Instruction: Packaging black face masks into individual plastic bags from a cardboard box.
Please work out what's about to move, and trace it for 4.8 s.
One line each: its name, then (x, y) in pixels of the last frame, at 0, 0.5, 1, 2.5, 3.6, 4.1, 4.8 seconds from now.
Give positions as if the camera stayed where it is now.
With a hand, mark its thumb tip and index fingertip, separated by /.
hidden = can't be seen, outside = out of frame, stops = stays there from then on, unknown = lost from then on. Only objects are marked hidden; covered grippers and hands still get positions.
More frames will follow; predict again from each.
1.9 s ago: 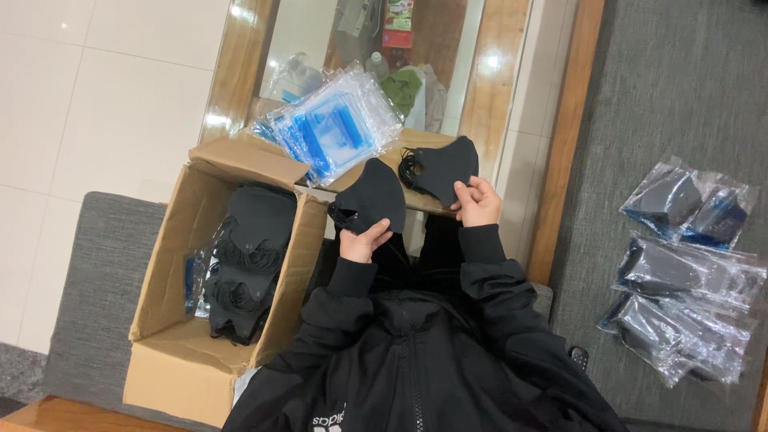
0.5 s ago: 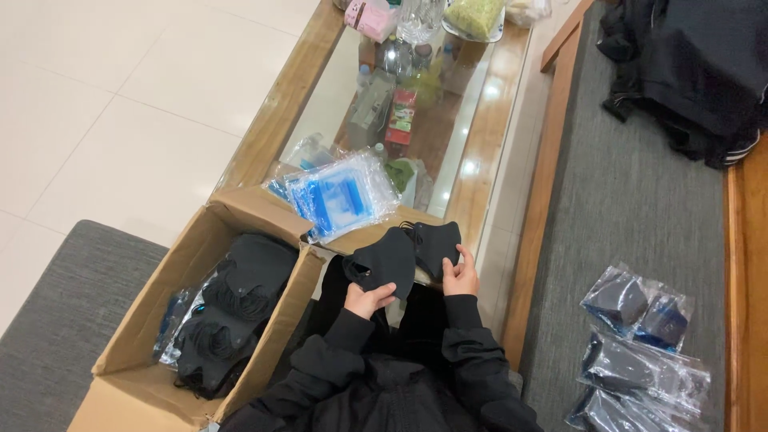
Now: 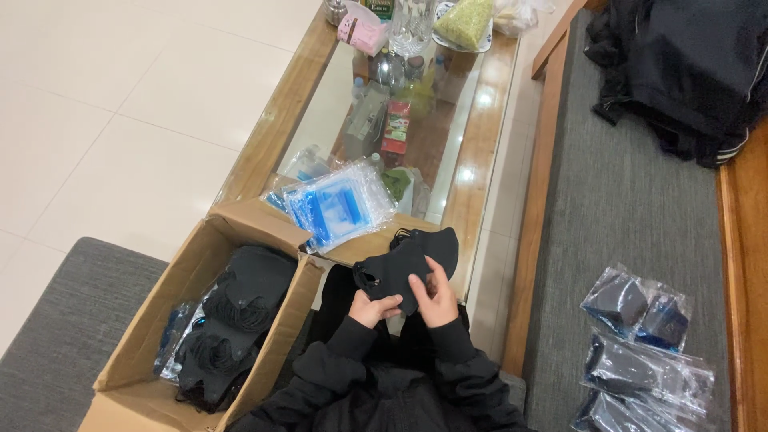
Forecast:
stack of black face masks: (394, 274) (389, 271) (385, 269) (378, 277) (363, 269) (368, 266) (378, 269)
black face mask: hidden hidden hidden (383, 271) (430, 251) stops
left hand: (405, 296)/(398, 287) (403, 291)/(396, 287) (400, 288)/(393, 287) (403, 293)/(394, 285) (378, 291)/(367, 285) (384, 287)/(371, 282) (391, 290)/(386, 283)
right hand: (416, 276)/(426, 259) (414, 284)/(427, 257) (410, 286)/(421, 257) (411, 285)/(410, 283) (446, 266)/(461, 254) (446, 264)/(465, 254) (412, 263)/(421, 241)

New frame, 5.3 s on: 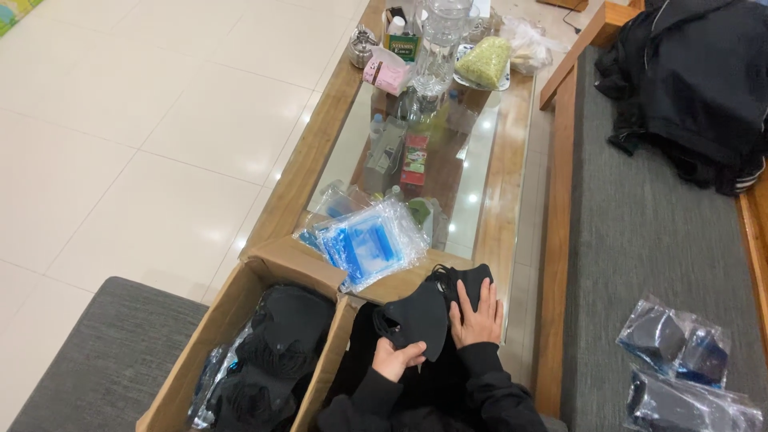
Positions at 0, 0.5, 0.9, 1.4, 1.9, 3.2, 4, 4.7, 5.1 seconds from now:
stack of black face masks: (414, 319) (411, 329) (413, 318) (431, 327) (427, 334) (404, 343) (412, 335) (416, 337) (424, 342)
black face mask: hidden hidden hidden hidden hidden (433, 329) (467, 293) stops
left hand: (424, 340)/(421, 329) (424, 353)/(417, 342) (426, 341)/(421, 335) (445, 350)/(438, 333) (441, 350)/(431, 330) (428, 349)/(417, 340) (433, 355)/(414, 340) (436, 357)/(416, 341) (442, 359)/(428, 343)
right hand: (453, 301)/(460, 280) (455, 304)/(461, 281) (462, 309)/(471, 283) (456, 342)/(463, 313) (457, 358)/(469, 327) (462, 334)/(459, 330) (486, 305)/(497, 292) (480, 305)/(486, 290) (482, 305)/(488, 289)

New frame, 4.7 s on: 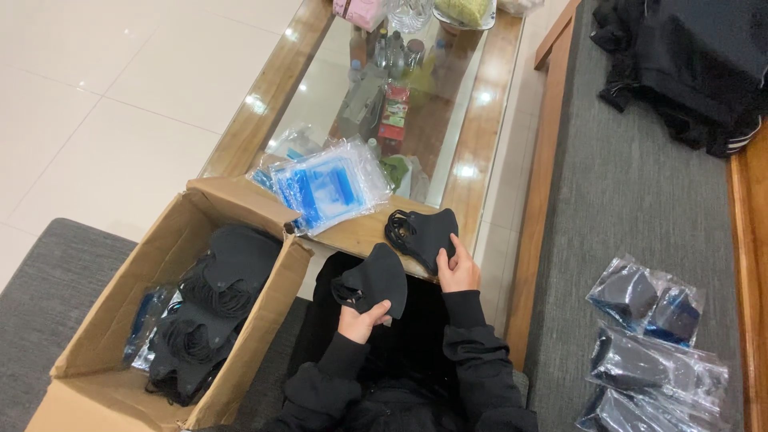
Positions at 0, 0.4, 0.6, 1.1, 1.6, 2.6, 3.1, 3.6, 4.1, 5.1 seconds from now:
black face mask: hidden hidden hidden hidden hidden hidden (370, 288) (433, 233) (433, 236) (427, 239)
right hand: (443, 250)/(451, 236) (444, 249)/(453, 234) (446, 248)/(456, 233) (401, 287)/(410, 265) (404, 289)/(409, 267) (406, 290)/(401, 284) (406, 289)/(394, 281) (444, 253)/(445, 249) (450, 253)/(465, 241) (443, 255)/(451, 240)

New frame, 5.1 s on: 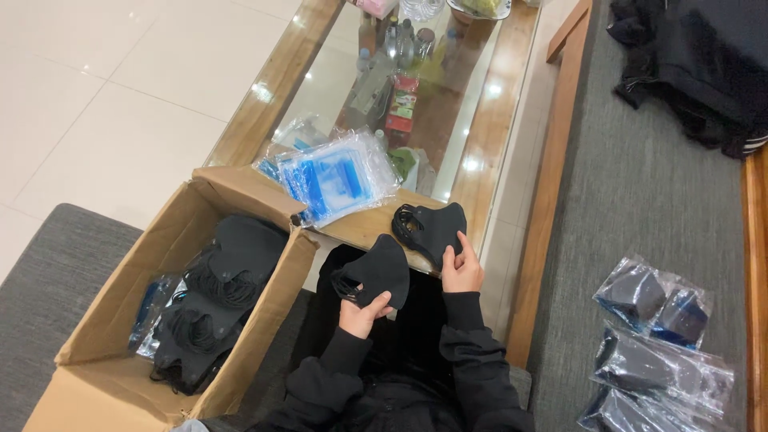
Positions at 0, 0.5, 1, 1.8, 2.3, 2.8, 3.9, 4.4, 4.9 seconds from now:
black face mask: hidden hidden hidden hidden hidden (375, 266) (436, 229) stops
right hand: (450, 248)/(459, 233) (455, 247)/(463, 231) (402, 281)/(412, 256) (398, 285)/(404, 261) (395, 287)/(395, 278) (406, 277)/(403, 271) (454, 247)/(462, 239) (453, 244)/(467, 230) (439, 245)/(446, 231)

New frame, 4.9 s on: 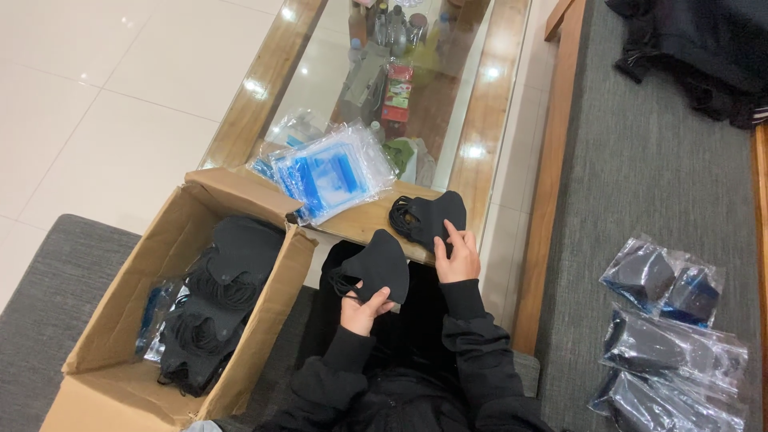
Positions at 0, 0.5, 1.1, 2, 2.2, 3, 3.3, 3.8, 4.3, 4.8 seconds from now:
black face mask: hidden hidden hidden hidden (366, 263) (429, 214) (433, 219) (437, 218) (435, 223) (435, 224)
right hand: (438, 237)/(445, 222) (448, 239)/(449, 226) (404, 270)/(408, 246) (392, 278)/(395, 270) (390, 280)/(391, 271) (442, 236)/(446, 231) (454, 235)/(466, 225) (453, 237)/(469, 218) (451, 238)/(464, 219) (428, 254)/(424, 244)

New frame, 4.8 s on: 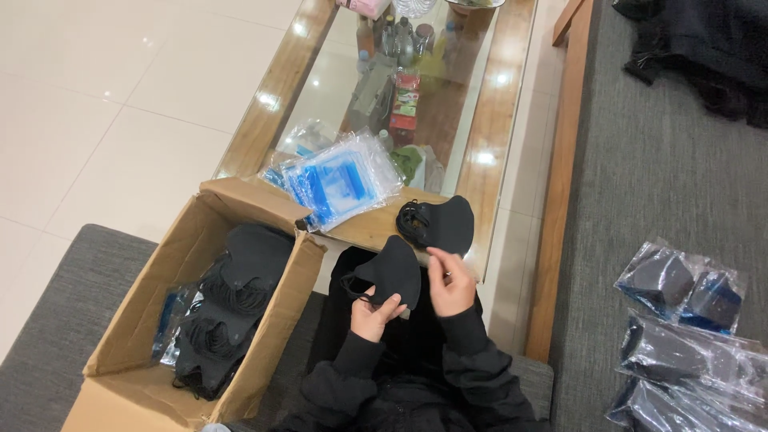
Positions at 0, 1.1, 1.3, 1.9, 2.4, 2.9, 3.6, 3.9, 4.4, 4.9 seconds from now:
stack of black face masks: (385, 274) (370, 268) (376, 270) (376, 278) (374, 267) (376, 268) (381, 268) (384, 272) (392, 270) (402, 264)
black face mask: hidden hidden hidden (379, 262) (435, 215) (440, 222) stops
left hand: (402, 293)/(392, 281) (399, 290)/(386, 278) (399, 293)/(387, 279) (392, 292)/(368, 282) (390, 290)/(376, 278) (391, 289)/(378, 277) (395, 290)/(381, 277) (399, 294)/(387, 281) (403, 296)/(396, 290) (408, 286)/(392, 278)
right hand: (433, 258)/(429, 249) (400, 284)/(398, 277) (406, 280)/(404, 276) (409, 271)/(398, 263) (449, 231)/(449, 227) (463, 233)/(472, 222) (459, 235)/(464, 223) (455, 235)/(460, 223) (454, 234)/(460, 222) (453, 240)/(449, 232)

